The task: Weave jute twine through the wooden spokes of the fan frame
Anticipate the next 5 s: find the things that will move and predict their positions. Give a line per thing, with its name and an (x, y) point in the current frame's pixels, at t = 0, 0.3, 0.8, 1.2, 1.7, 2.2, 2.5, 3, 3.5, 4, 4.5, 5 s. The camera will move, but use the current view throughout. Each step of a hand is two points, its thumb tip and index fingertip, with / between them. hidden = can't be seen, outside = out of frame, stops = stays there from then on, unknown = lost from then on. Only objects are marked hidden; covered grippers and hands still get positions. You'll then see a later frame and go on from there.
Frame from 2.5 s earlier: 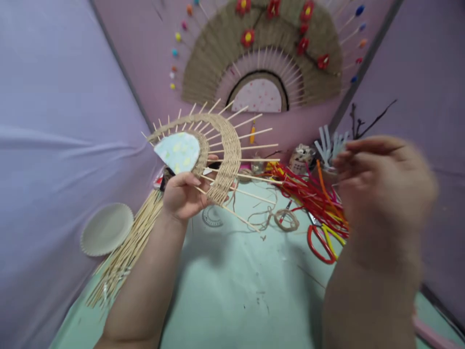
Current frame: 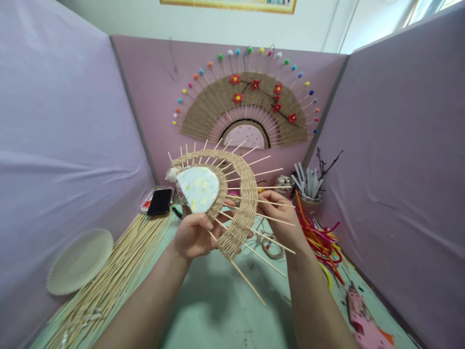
woven fan frame with wooden spokes: (219, 190) (218, 188) (207, 180) (210, 180) (219, 188) (217, 213) (216, 226) (227, 246) (220, 245) (217, 243) (217, 247) (219, 256)
long strand of jute twine: (267, 242) (270, 238) (268, 237) (271, 238) (271, 239) (270, 244) (270, 244) (270, 245) (260, 247) (262, 248) stops
left hand: (212, 228)/(235, 205) (205, 228)/(227, 205) (199, 227)/(218, 207) (197, 235)/(218, 215) (200, 239)/(224, 219) unknown
right hand: (255, 198)/(257, 204) (264, 195)/(264, 201) (263, 202)/(265, 208) (274, 203)/(275, 202) (270, 195)/(268, 196) (263, 195)/(261, 197) (245, 227)/(242, 222) (252, 256)/(252, 256) (258, 252)/(261, 256) (270, 248)/(278, 248) (266, 249)/(271, 248) (259, 254)/(264, 251)

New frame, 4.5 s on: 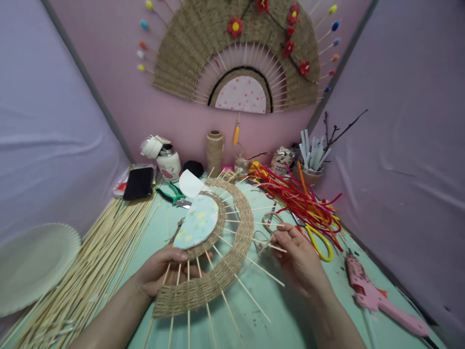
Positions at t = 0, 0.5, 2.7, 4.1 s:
woven fan frame with wooden spokes: (215, 232) (218, 243) (174, 223) (166, 271)
long strand of jute twine: (268, 231) (272, 230) (259, 251) (257, 245)
left hand: (186, 260)/(206, 251) (182, 274)/(209, 247) (143, 248)/(166, 234) (161, 275)/(156, 251)
right hand: (275, 231)/(278, 228) (268, 237)/(271, 231) (263, 229)/(262, 232) (262, 250)/(257, 247)

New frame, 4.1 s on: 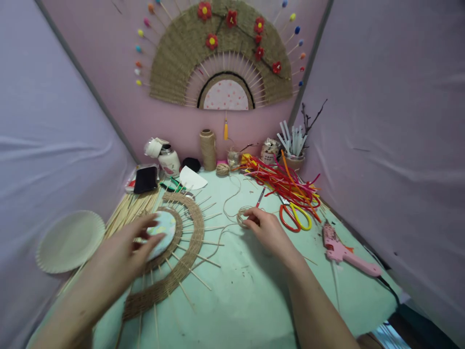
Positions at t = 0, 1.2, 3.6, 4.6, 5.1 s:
long strand of jute twine: (242, 217) (246, 221) (245, 193) (247, 191) (256, 215)
left hand: (166, 233)/(162, 222) (219, 265)/(231, 265) unknown
right hand: (246, 220)/(242, 219) (282, 140)/(288, 149) (308, 163)/(302, 169) (345, 115)/(349, 116) (322, 132)/(319, 134)

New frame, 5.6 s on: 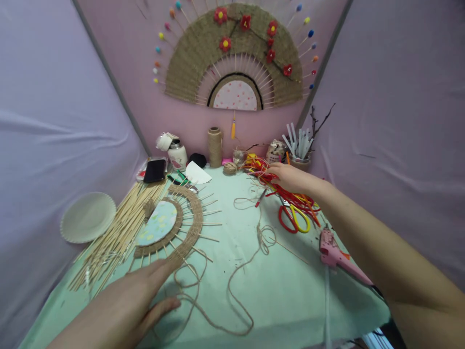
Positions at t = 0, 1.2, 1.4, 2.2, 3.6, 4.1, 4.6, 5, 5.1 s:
woven fan frame with wooden spokes: (174, 227) (174, 227) (174, 227) (173, 228) (163, 146) (180, 157) (184, 159) (178, 157) (176, 155)
long strand of jute twine: (258, 242) (277, 201) (297, 195) (244, 203) (252, 189) (251, 195) (246, 197) stops
right hand: (269, 176)/(263, 176) (282, 146)/(279, 146) (279, 131)/(276, 129) (195, 211)/(197, 199) (260, 149)/(259, 155) (230, 162)/(224, 162) (217, 158)/(219, 169) (224, 156)/(223, 166) (226, 157)/(227, 166)

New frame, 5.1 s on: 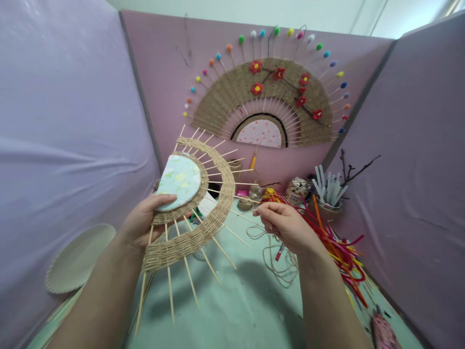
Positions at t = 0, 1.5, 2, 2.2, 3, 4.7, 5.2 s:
woven fan frame with wooden spokes: (197, 192) (207, 208) (216, 219) (213, 213) (216, 221) (253, 241) (236, 261)
long strand of jute twine: (276, 254) (281, 248) (286, 252) (287, 245) (287, 247) hidden hidden
left hand: (180, 199)/(183, 184) (186, 209)/(193, 194) (187, 219)/(200, 203) (184, 215)/(194, 200) (191, 222)/(202, 205) (229, 248)/(242, 243) (216, 226)/(210, 239)
right hand: (257, 208)/(256, 216) (273, 210)/(272, 214) (287, 209)/(284, 209) (289, 200)/(289, 206) (276, 208)/(278, 213) unknown

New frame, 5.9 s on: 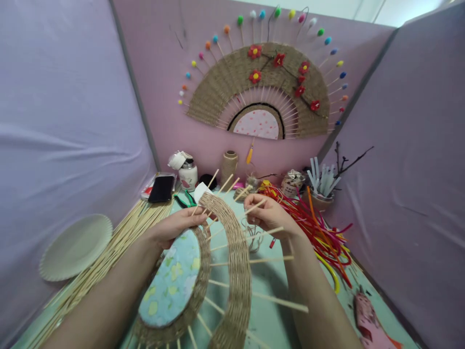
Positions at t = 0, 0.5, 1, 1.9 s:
woven fan frame with wooden spokes: (198, 283) (206, 296) (221, 304) (232, 311)
long strand of jute twine: (253, 234) (267, 229) (254, 231) (254, 228)
left hand: (209, 216)/(212, 221) (223, 237)/(231, 236) (225, 228)/(225, 254) (233, 239)/(243, 229)
right hand: (243, 209)/(247, 209) (267, 204)/(269, 198) (236, 208)/(240, 206) (243, 208)/(246, 207)

